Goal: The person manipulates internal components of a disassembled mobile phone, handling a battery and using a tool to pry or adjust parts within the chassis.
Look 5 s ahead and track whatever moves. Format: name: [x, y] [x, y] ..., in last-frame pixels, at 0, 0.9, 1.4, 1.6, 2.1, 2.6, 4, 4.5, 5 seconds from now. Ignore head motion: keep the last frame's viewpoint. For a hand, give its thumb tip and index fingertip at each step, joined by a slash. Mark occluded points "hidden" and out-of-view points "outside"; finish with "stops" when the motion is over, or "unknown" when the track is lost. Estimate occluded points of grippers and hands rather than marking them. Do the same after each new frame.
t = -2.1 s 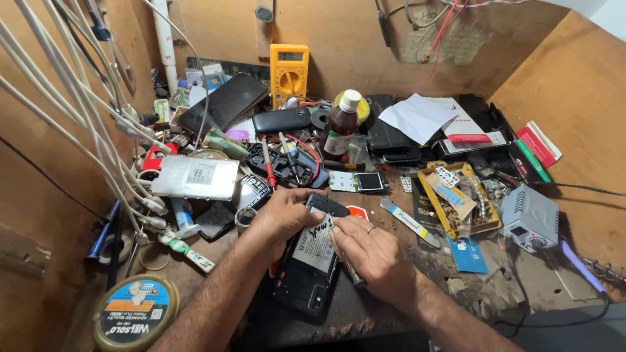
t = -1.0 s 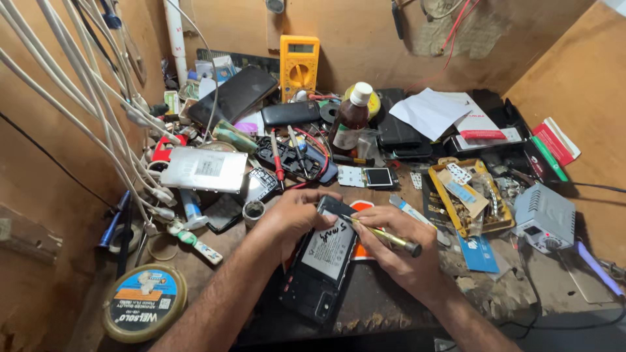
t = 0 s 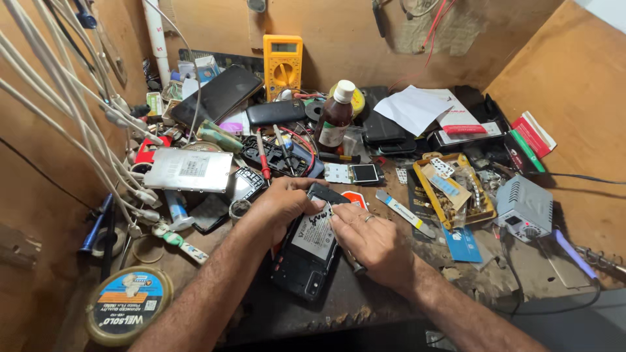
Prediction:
black smartphone with exposed battery: [311, 244] [316, 252] [314, 248] [314, 246] [310, 241] [304, 236] [321, 250] stops
gold precision screwdriver: [351, 258] [397, 205] [406, 199] [410, 196] [396, 195] [381, 196] [404, 197] [401, 215] [393, 220]
left hand: [322, 205]/[331, 187] [328, 213]/[334, 192] [324, 208]/[333, 189] [323, 209]/[333, 192] [320, 199]/[327, 198] [317, 197]/[326, 197] [337, 212]/[336, 197] [336, 217]/[336, 197] [334, 217]/[335, 196]
right hand: [343, 234]/[337, 216] [372, 196]/[377, 186] [394, 194]/[384, 193] [394, 192]/[382, 195] [386, 192]/[378, 198] [367, 196]/[367, 204] [408, 190]/[394, 200] [377, 212]/[377, 210] [365, 215]/[368, 213]

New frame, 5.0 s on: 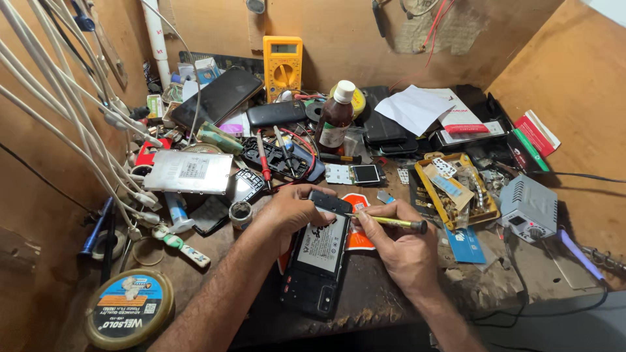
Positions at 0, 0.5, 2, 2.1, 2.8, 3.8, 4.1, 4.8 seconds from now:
gold precision screwdriver: [391, 222] [391, 217] [363, 269] [364, 270] [380, 238] [352, 241] [352, 240] [382, 239]
right hand: [363, 217]/[367, 215] [365, 216]/[364, 215] [351, 246]/[346, 229] [351, 248]/[345, 229] [373, 238]/[370, 224] [358, 274]/[350, 247] [358, 274]/[350, 247] [381, 244]/[376, 227]

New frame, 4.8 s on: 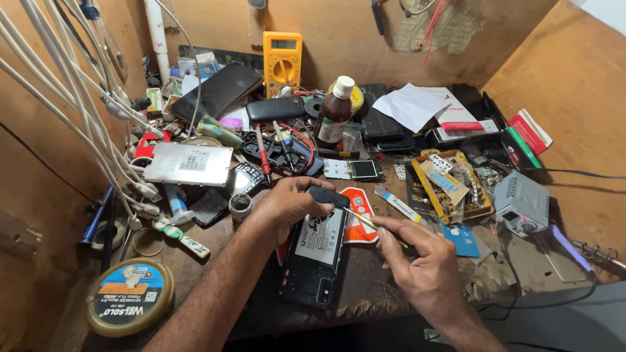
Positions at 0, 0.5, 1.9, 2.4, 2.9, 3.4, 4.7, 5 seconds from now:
gold precision screwdriver: [381, 232] [382, 226] [371, 222] [376, 223] [366, 211] [372, 221] [363, 228] [365, 226]
right hand: [381, 236]/[376, 220] [378, 231]/[372, 212] [363, 225]/[360, 211] [363, 226]/[361, 211] [355, 217]/[359, 205] [359, 219]/[362, 211] [361, 230]/[362, 214] [358, 230]/[359, 212]

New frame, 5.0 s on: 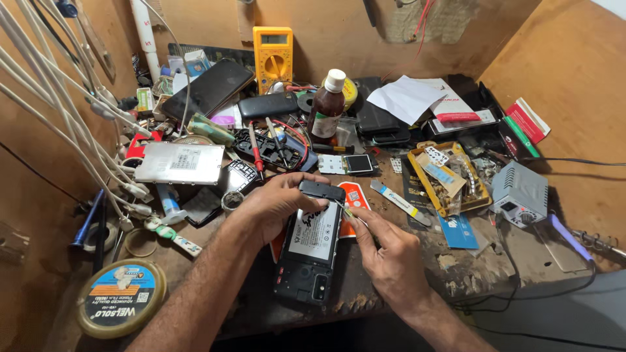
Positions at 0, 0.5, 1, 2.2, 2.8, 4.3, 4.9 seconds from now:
gold precision screwdriver: [358, 221] [358, 221] [361, 222] [377, 226] [374, 225] [366, 208] [376, 221]
right hand: [351, 225]/[351, 208] [350, 224]/[351, 207] [353, 223]/[350, 208] [366, 223]/[366, 208] [359, 224]/[355, 210] [360, 212]/[358, 195] [364, 225]/[356, 210]

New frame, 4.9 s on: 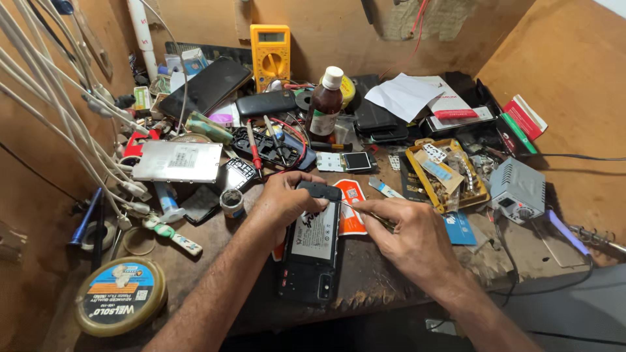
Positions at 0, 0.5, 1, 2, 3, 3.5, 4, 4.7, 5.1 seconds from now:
black smartphone with exposed battery: [311, 243] [312, 245] [313, 243] [313, 244] [315, 243] [314, 248] [313, 243] [319, 252] [320, 255]
gold precision screwdriver: [377, 218] [376, 218] [364, 215] [373, 222] [365, 214] [379, 223] [381, 206] stops
black plastic phone end cover: [319, 191] [321, 191] [320, 190] [320, 191] [321, 190] [322, 194] [321, 191] [323, 200] [330, 203]
orange and white packet: [324, 213] [324, 213] [324, 213] [324, 213] [324, 213] [324, 213] [324, 213] [294, 199] [291, 198]
left hand: [325, 205]/[325, 185] [327, 204]/[326, 185] [325, 204]/[325, 185] [327, 205]/[325, 186] [326, 205]/[326, 187] [327, 208]/[328, 186] [327, 207]/[327, 186] [329, 211]/[310, 186] [332, 203]/[317, 178]
right hand: [365, 221]/[357, 207] [359, 220]/[351, 204] [354, 216]/[352, 207] [361, 221]/[357, 208] [359, 217]/[353, 206] [372, 226]/[375, 213] [377, 206]/[379, 195] [385, 207]/[385, 201] [384, 209]/[383, 200]

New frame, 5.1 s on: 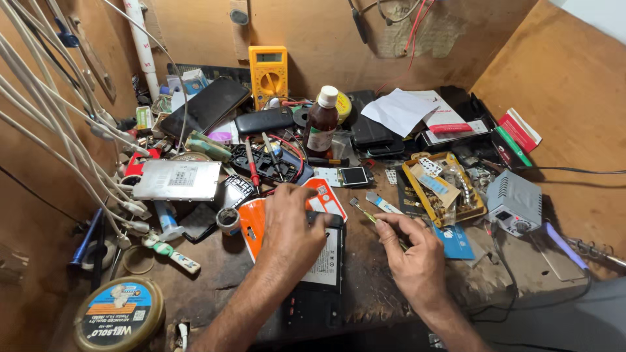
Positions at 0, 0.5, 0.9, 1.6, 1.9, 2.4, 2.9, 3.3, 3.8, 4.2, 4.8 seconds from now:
black smartphone with exposed battery: [317, 272] [317, 272] [317, 272] [317, 272] [317, 272] [311, 265] stops
gold precision screwdriver: [379, 225] [374, 231] [390, 226] [399, 228] [403, 228] hidden hidden hidden [395, 225] [392, 223] [408, 227]
black plastic phone end cover: [326, 220] [326, 220] [326, 220] [326, 220] [326, 220] [323, 220] [319, 219] [320, 209] [364, 195] [368, 199] [368, 200]
tiny black square phone component: [354, 201] [344, 205] [337, 202] [352, 223] [359, 233] stops
left hand: [328, 218]/[313, 194] [343, 199]/[344, 201] [330, 197]/[335, 201] [356, 231]/[366, 204] [323, 232]/[317, 201] [342, 274]/[294, 210] [335, 276]/[290, 214] [337, 275]/[290, 214] [338, 276]/[291, 215] [337, 275]/[287, 216] [333, 281]/[282, 213]
right hand: [380, 223]/[379, 215] [374, 231]/[372, 221] [391, 228]/[388, 217] [401, 234]/[405, 224] [409, 228]/[413, 220] [348, 227]/[348, 213] [332, 231]/[339, 219] [339, 217]/[342, 213] [379, 202]/[382, 200] [383, 205]/[387, 202] [386, 210]/[392, 204]

